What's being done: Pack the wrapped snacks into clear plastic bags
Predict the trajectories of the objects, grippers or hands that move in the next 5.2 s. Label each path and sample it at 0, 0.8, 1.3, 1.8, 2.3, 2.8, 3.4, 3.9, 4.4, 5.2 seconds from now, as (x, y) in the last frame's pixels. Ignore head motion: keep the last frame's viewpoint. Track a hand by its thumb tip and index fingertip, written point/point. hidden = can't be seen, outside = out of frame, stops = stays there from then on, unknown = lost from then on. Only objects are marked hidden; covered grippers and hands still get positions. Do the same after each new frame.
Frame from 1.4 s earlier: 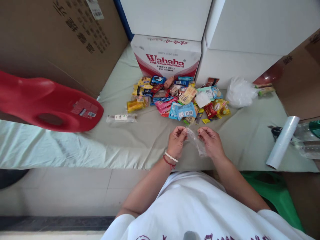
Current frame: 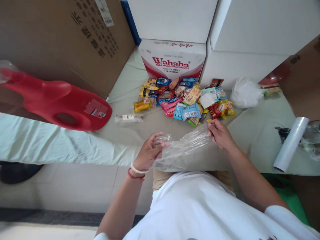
pink snack packets: (170, 105) (170, 105) (170, 105) (170, 105) (167, 103) (181, 133) (177, 142) (175, 152) (178, 147) (177, 145)
left hand: (165, 143)/(162, 134) (161, 134)/(158, 131) (169, 143)/(173, 137) (174, 156)/(168, 136) unknown
right hand: (206, 124)/(207, 127) (211, 133)/(210, 134) (194, 168)/(190, 174) (185, 111)/(180, 110) (167, 106)/(165, 99) (184, 131)/(184, 128) (179, 146)/(181, 134) (178, 159)/(178, 142) (185, 155)/(182, 139) (185, 150)/(176, 137)

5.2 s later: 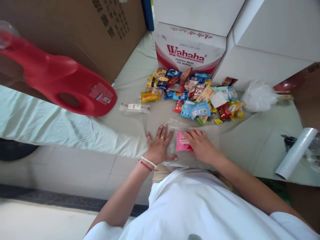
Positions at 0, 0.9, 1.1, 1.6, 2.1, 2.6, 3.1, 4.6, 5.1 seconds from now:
clear plastic wrap sheet: (191, 143) (187, 144) (186, 140) (187, 137) (186, 138) (193, 139) (190, 140) (218, 151) (248, 129)
pink snack packets: (184, 141) (188, 140) (188, 140) (188, 140) (182, 139) (184, 139) (187, 140) (218, 151) (248, 129)
left hand: (176, 157)/(172, 131) (169, 162)/(173, 147) (169, 143)/(169, 147) (173, 132)/(164, 118) (170, 132)/(171, 131) (175, 133)/(173, 137) (189, 147)/(188, 138) (210, 176)/(212, 181) (163, 150)/(166, 150)
right hand: (191, 148)/(183, 133) (204, 146)/(199, 146) (204, 139)/(201, 141) (186, 126)/(185, 122) (185, 135)/(181, 134) (183, 153)/(176, 149) (204, 139)/(205, 135) (232, 152)/(228, 147) unknown

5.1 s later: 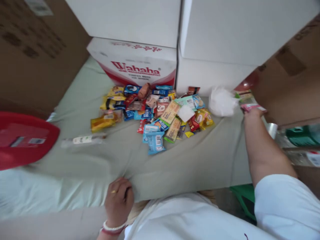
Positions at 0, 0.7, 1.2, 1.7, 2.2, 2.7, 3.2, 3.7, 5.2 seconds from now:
clear plastic wrap sheet: (220, 137) (248, 102) stops
pink snack packets: (220, 137) (248, 102) stops
clear plastic wrap sheet: (186, 113) (186, 113) (183, 114) (158, 161) (154, 172) (162, 167) (163, 168) (157, 170) (179, 157)
left hand: (128, 187)/(132, 187) (129, 184)/(133, 184) (127, 189)/(130, 187) (155, 171)/(159, 169) (153, 175)/(156, 173) (149, 180)/(146, 177) (146, 165)/(148, 167) (139, 163)/(144, 174) (168, 174)/(171, 173)

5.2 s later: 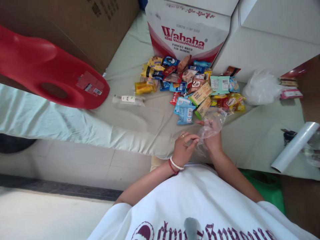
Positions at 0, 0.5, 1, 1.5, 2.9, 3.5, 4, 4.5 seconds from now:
clear plastic wrap sheet: (210, 128) (206, 141) (189, 138) (196, 134) (197, 139) (192, 140) (196, 142) (194, 144)
left hand: (198, 139)/(200, 140) (198, 134)/(198, 137) (167, 125)/(165, 127) (192, 153)/(199, 150) (174, 148)/(171, 134) (184, 142)/(181, 132) (185, 154)/(182, 131) (184, 146)/(183, 131)
right hand: (205, 121)/(203, 124) (237, 136)/(236, 137) (211, 136)/(212, 138) (212, 144)/(214, 145) (176, 148)/(168, 140) (195, 145)/(189, 140) (205, 113)/(200, 105) (204, 104)/(201, 91)

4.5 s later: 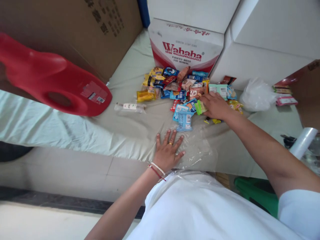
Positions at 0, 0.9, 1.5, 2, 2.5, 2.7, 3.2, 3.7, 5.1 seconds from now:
clear plastic wrap sheet: (194, 151) (186, 149) (184, 149) (186, 148) (184, 149) (182, 150) (184, 149) stops
green and yellow cracker packets: (202, 105) (186, 144) (183, 145) (179, 145) (182, 144) (182, 146) (187, 146) (187, 146) (183, 145)
left hand: (184, 153)/(183, 137) (173, 148)/(173, 133) (168, 147)/(170, 133) (167, 146)/(170, 133) (164, 145)/(168, 134) (161, 146)/(164, 135) (156, 170)/(166, 158) (165, 151)/(167, 144) (162, 141)/(160, 141)
right hand: (204, 111)/(200, 99) (187, 151)/(187, 136) (187, 152)/(185, 137) (180, 151)/(179, 140) (181, 151)/(180, 139) (184, 156)/(182, 141) (203, 174)/(198, 170) (203, 139)/(206, 144) (187, 154)/(177, 150)

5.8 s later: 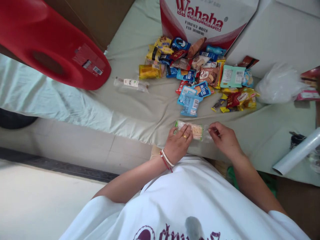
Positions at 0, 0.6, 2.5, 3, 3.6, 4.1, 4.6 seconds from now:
clear plastic wrap sheet: (193, 132) (182, 129) hidden hidden hidden hidden hidden
green and yellow cracker packets: (190, 131) (182, 129) hidden hidden hidden hidden hidden
clear plastic wrap sheet: hidden hidden hidden hidden (239, 104) (197, 129) (201, 125)
left hand: (188, 140)/(195, 133) (183, 129)/(177, 125) unknown
right hand: (209, 129)/(207, 129) (190, 128)/(187, 125) unknown

